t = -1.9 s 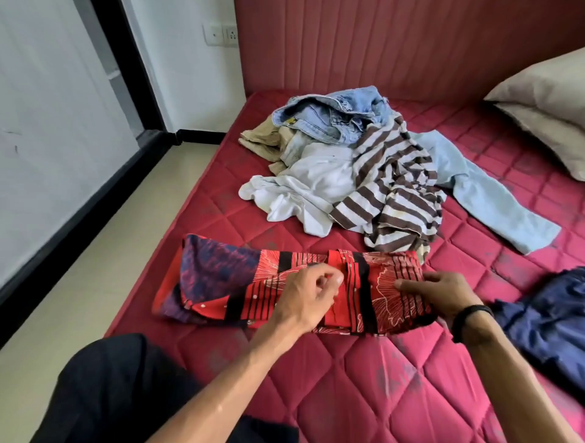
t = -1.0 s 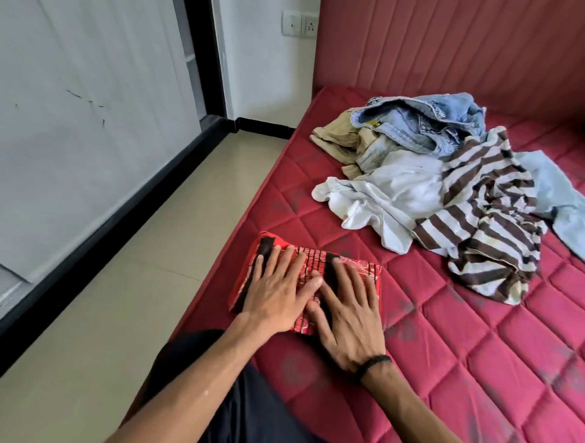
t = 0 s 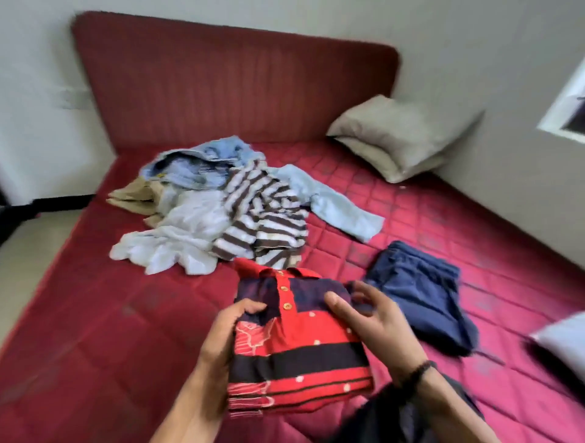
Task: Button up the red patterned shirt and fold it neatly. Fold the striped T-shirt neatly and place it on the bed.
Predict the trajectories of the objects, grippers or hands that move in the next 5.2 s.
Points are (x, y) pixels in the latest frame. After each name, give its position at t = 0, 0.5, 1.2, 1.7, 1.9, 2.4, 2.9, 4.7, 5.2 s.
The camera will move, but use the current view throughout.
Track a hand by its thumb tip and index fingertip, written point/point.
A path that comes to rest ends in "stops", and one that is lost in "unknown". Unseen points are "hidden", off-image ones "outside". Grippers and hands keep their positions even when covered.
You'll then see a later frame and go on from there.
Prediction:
red patterned polo shirt: (297, 340) (408, 270) (392, 276) (390, 271) stops
brown and white striped T-shirt: (263, 217) (263, 217) (263, 217) (243, 212) (245, 222) (245, 228) (242, 303) hidden hidden
left hand: (269, 307)/(277, 310) (388, 233)/(407, 241) (366, 279)/(357, 273) (269, 262)/(265, 248) (225, 253)/(227, 237) (194, 294)/(190, 297) (192, 306)/(189, 294) unknown
right hand: (328, 291)/(335, 297) (430, 252)/(430, 251) (402, 271)/(421, 255) (328, 286)/(333, 282) (284, 255)/(284, 260) (256, 269)/(259, 277) (250, 340)/(254, 349) unknown

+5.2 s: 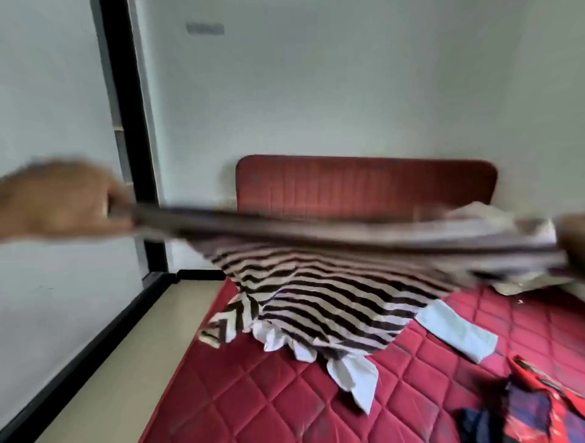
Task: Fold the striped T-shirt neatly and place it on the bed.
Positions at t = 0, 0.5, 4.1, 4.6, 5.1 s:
brown and white striped T-shirt: hidden (304, 432) (301, 387) (319, 383) (323, 392)

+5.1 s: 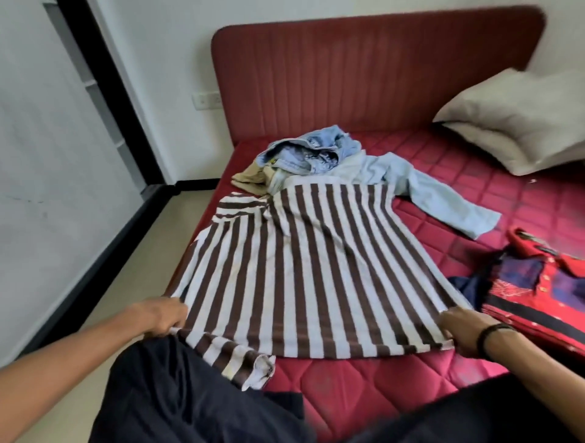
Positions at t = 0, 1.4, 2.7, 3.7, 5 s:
brown and white striped T-shirt: (311, 274) (296, 241) (287, 267) (303, 275) (288, 300)
left hand: (159, 323)/(162, 322) (165, 302)/(172, 296) (190, 259)/(186, 260) (222, 278)/(210, 257) (157, 305)/(165, 283)
right hand: (453, 335)/(447, 337) (428, 294)/(409, 284) (242, 284)/(246, 281) (251, 285)/(252, 266) (435, 307)/(418, 301)

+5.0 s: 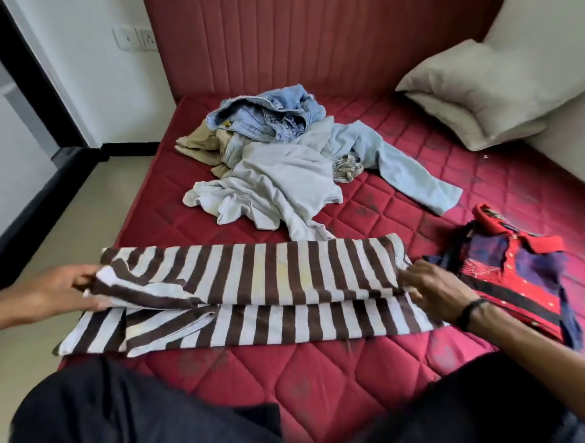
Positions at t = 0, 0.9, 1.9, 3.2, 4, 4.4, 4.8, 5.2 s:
brown and white striped T-shirt: (261, 292) (269, 294) (252, 288) (265, 298) (225, 298) (217, 298) (218, 301) (295, 293)
left hand: (91, 309)/(100, 279) (102, 320)/(106, 314) (111, 329)/(98, 337) (395, 336)/(384, 305) (299, 279)/(293, 278) (270, 276)/(251, 277) (269, 304)/(240, 272) (309, 300)/(294, 267)
right hand: (416, 290)/(400, 286) (193, 334)/(200, 291) (180, 289)/(188, 277) (397, 288)/(416, 299) (300, 290)/(301, 270) (282, 314)/(284, 279) (311, 296)/(332, 279) (376, 300)/(386, 292)

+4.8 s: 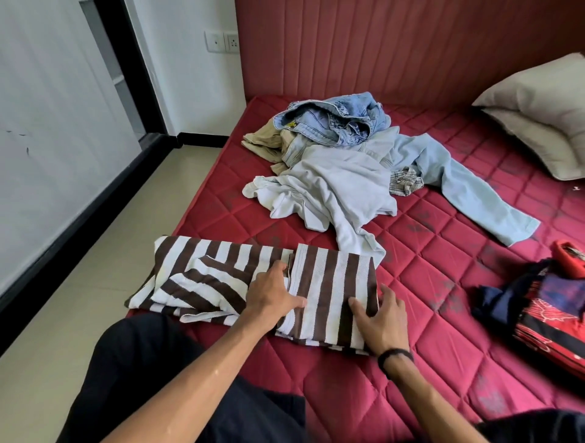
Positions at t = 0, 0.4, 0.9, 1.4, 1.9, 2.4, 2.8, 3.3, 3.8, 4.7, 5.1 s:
brown and white striped T-shirt: (261, 288) (335, 295) (296, 279) (293, 289) (298, 290) (330, 315) (328, 323) (332, 326) (328, 326) outside outside
left hand: (308, 301)/(284, 265) (349, 305)/(338, 269) (280, 261)/(281, 262) (298, 278)/(292, 257) (287, 269)/(287, 283) (302, 307)/(300, 305) (309, 335)/(282, 327) (275, 325)/(282, 337) (282, 321)/(283, 346) (579, 226)/(566, 238) (527, 279)/(517, 293)
right hand: (350, 302)/(374, 290) (421, 321)/(432, 314) (283, 287)/(288, 270) (284, 316)/(291, 278) (318, 286)/(325, 271) (345, 372)/(347, 335) (365, 321)/(368, 329) (382, 324)/(387, 347) (364, 314)/(368, 334) outside outside

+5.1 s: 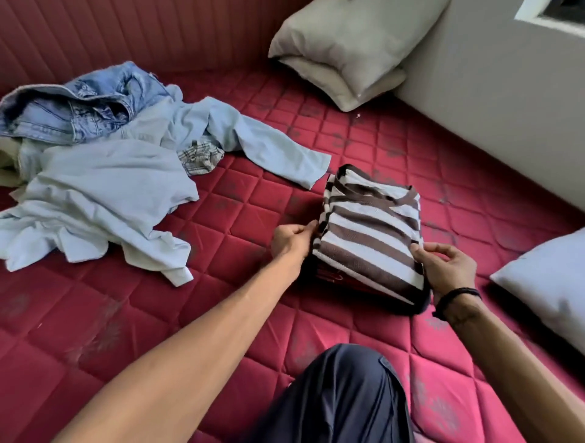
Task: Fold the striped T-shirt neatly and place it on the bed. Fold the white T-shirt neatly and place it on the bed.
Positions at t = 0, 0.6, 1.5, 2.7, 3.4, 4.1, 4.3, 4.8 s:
brown and white striped T-shirt: (370, 236) (349, 235) stops
white shirt: (101, 201) (101, 201) (37, 271) (227, 275) (185, 275) (149, 254) (119, 294) (112, 185)
left hand: (314, 217)/(313, 233) (323, 247)/(309, 227) outside/(85, 420) (144, 307)/(145, 317) outside outside outside outside
right hand: (407, 248)/(420, 251) (337, 241)/(353, 214) (142, 297)/(108, 282) (73, 79)/(111, 119) (166, 365)/(158, 304) (202, 170)/(211, 167) outside unknown

